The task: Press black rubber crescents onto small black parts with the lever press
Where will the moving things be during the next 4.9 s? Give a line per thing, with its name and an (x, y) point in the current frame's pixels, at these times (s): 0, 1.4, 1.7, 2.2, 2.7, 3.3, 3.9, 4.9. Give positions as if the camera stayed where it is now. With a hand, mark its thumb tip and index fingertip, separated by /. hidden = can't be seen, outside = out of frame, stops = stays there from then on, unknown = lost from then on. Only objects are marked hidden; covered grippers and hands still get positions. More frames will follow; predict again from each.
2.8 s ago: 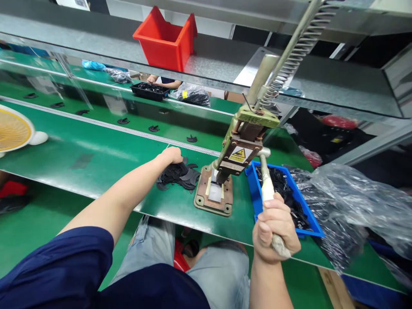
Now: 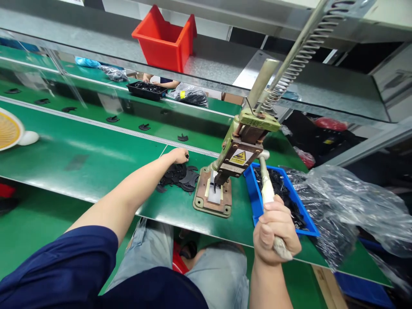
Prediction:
tape-wrapped press lever: (268, 197) (270, 198) (332, 164) (341, 165) stops
small black plastic part: (217, 184) (217, 184) (215, 185) (214, 212) (220, 216) (222, 228) (201, 145) (203, 144)
black rubber crescent: (215, 183) (215, 183) (214, 185) (212, 210) (218, 211) (223, 218) (200, 148) hidden
black rubber crescent: (185, 160) (208, 184) (206, 185) (205, 203) (215, 208) (215, 226) (199, 148) hidden
left hand: (187, 161)/(187, 158) (213, 184)/(206, 184) (213, 183)/(203, 183) (211, 207)/(202, 205) (222, 217)/(203, 218) (224, 218)/(219, 217) (196, 145)/(196, 139) (213, 156)/(211, 153)
right hand: (266, 224)/(263, 231) (277, 223)/(272, 228) (296, 179)/(335, 160) (216, 213)/(214, 208) (218, 223)/(216, 218) (222, 228)/(220, 222) (258, 221)/(258, 212) (283, 205)/(281, 204)

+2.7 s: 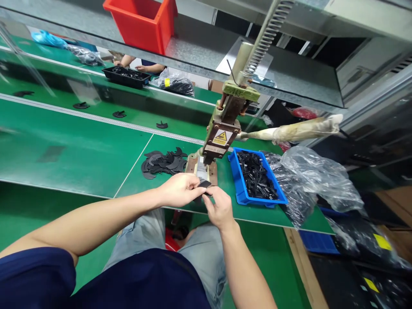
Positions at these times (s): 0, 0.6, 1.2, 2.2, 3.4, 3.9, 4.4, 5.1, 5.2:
tape-wrapped press lever: (293, 131) (293, 131) (293, 131) (293, 131) (293, 131) (293, 131) (297, 131) (247, 170) (246, 169)
small black plastic part: (205, 187) (208, 195) (188, 130) stops
small black plastic part: hidden hidden hidden (259, 178) (204, 206) (203, 189) (202, 165) stops
black rubber crescent: (204, 185) (208, 190) (188, 134) hidden hidden hidden hidden hidden hidden
black rubber crescent: (202, 185) (202, 199) (186, 135) hidden hidden hidden hidden hidden hidden
left hand: (208, 190)/(191, 194) (209, 191)/(205, 192) (183, 132)/(183, 127) (200, 143)/(199, 140) (199, 213)/(203, 209) (198, 196)/(197, 191) (198, 168)/(201, 170) (188, 153)/(188, 154) (182, 147)/(180, 146)
right hand: (205, 197)/(203, 193) (209, 201)/(206, 195) (240, 194)/(239, 187) (261, 181)/(259, 180) (207, 214)/(205, 207) (222, 198)/(221, 188) (305, 119)/(279, 124) (240, 189)/(240, 198) (241, 190)/(240, 198)

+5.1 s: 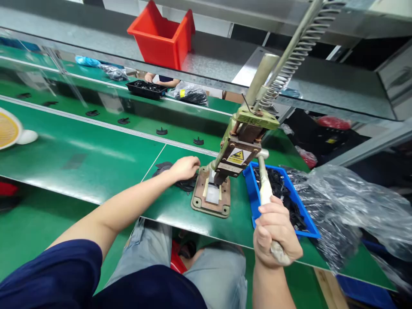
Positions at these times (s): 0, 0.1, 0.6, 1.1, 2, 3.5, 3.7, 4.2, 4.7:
black rubber crescent: hidden hidden (195, 161) (197, 177) (212, 181) (212, 185) stops
black rubber crescent: hidden hidden hidden hidden hidden (185, 169) (190, 168) (204, 182) (205, 182)
left hand: (198, 167)/(199, 167) (193, 160)/(190, 158) (193, 166)/(191, 158) (195, 180)/(197, 175) (216, 184)/(210, 183) (185, 179)/(182, 175) (188, 173)/(186, 171) (211, 182)/(204, 185) (207, 182)/(205, 182)

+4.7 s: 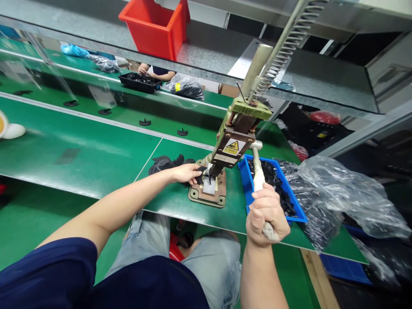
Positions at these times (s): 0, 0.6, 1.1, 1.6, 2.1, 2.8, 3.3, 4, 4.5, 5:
tape-wrapped press lever: (259, 184) (259, 182) (319, 149) (323, 147) stops
small black plastic part: (210, 177) (210, 177) (209, 175) (207, 193) (211, 202) (210, 214) (194, 166) (198, 137) stops
black rubber crescent: (209, 177) (209, 177) (209, 175) (204, 193) (209, 201) (211, 210) (194, 166) hidden hidden hidden
black rubber crescent: (202, 174) (203, 174) (203, 175) (198, 187) (202, 193) (208, 206) (191, 167) hidden hidden hidden
left hand: (204, 174)/(202, 174) (206, 176)/(200, 174) (209, 175)/(202, 175) (205, 189)/(196, 189) (209, 197)/(200, 197) (214, 201)/(197, 203) (193, 170)/(190, 172) (173, 150)/(169, 144) (171, 184)/(165, 164) (176, 190)/(175, 172)
right hand: (255, 208)/(252, 217) (256, 208)/(253, 218) (309, 164)/(327, 142) (207, 198)/(208, 190) (211, 203)/(210, 199) (214, 214)/(210, 210) (233, 219)/(234, 209) (260, 199)/(263, 192) (266, 201)/(262, 197) (273, 198)/(275, 189)

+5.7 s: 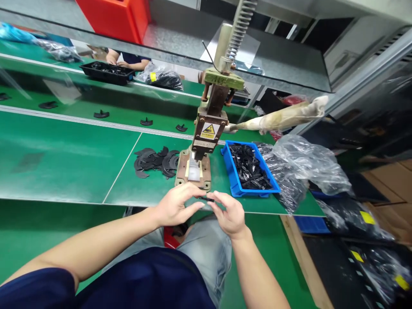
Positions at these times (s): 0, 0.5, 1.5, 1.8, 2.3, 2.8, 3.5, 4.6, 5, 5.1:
tape-wrapped press lever: (280, 119) (280, 119) (276, 115) (273, 117) (272, 117) (277, 119) (236, 165) hidden hidden hidden
small black plastic part: (207, 198) (201, 199) (184, 173) (183, 179) (184, 180) (193, 163) (194, 162) hidden hidden hidden
black rubber crescent: hidden hidden hidden hidden hidden hidden hidden (125, 169) (121, 181) (126, 194)
left hand: (200, 205)/(206, 195) (196, 204)/(201, 196) (181, 175)/(181, 170) (177, 182)/(179, 177) (179, 183)/(179, 178) (188, 164)/(190, 164) (189, 169)/(193, 168) (135, 172)/(129, 162) (131, 193)/(130, 175) (132, 206)/(136, 189)
right hand: (211, 206)/(214, 193) (207, 205)/(210, 190) (274, 112)/(271, 103) (271, 108)/(266, 108) (277, 110)/(264, 103) (286, 99)/(277, 126) (232, 192)/(236, 198) unknown

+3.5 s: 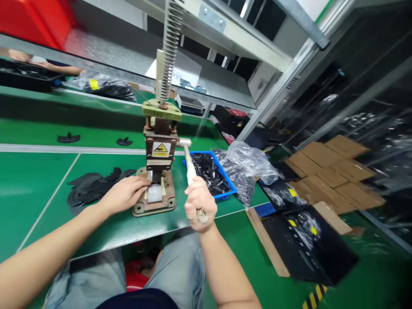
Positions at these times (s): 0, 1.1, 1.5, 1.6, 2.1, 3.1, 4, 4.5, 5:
black rubber crescent: hidden (61, 203) (55, 222) (65, 239) (97, 204) (153, 175) (154, 179) stops
black rubber crescent: hidden hidden hidden hidden hidden hidden (84, 175) (104, 171) (142, 180)
left hand: (148, 188)/(154, 185) (72, 205)/(62, 194) (65, 238)/(63, 213) (67, 256)/(74, 229) (103, 200)/(97, 207) (159, 179)/(155, 180) (84, 177)/(80, 176) (102, 171)/(99, 174) (144, 180)/(140, 175)

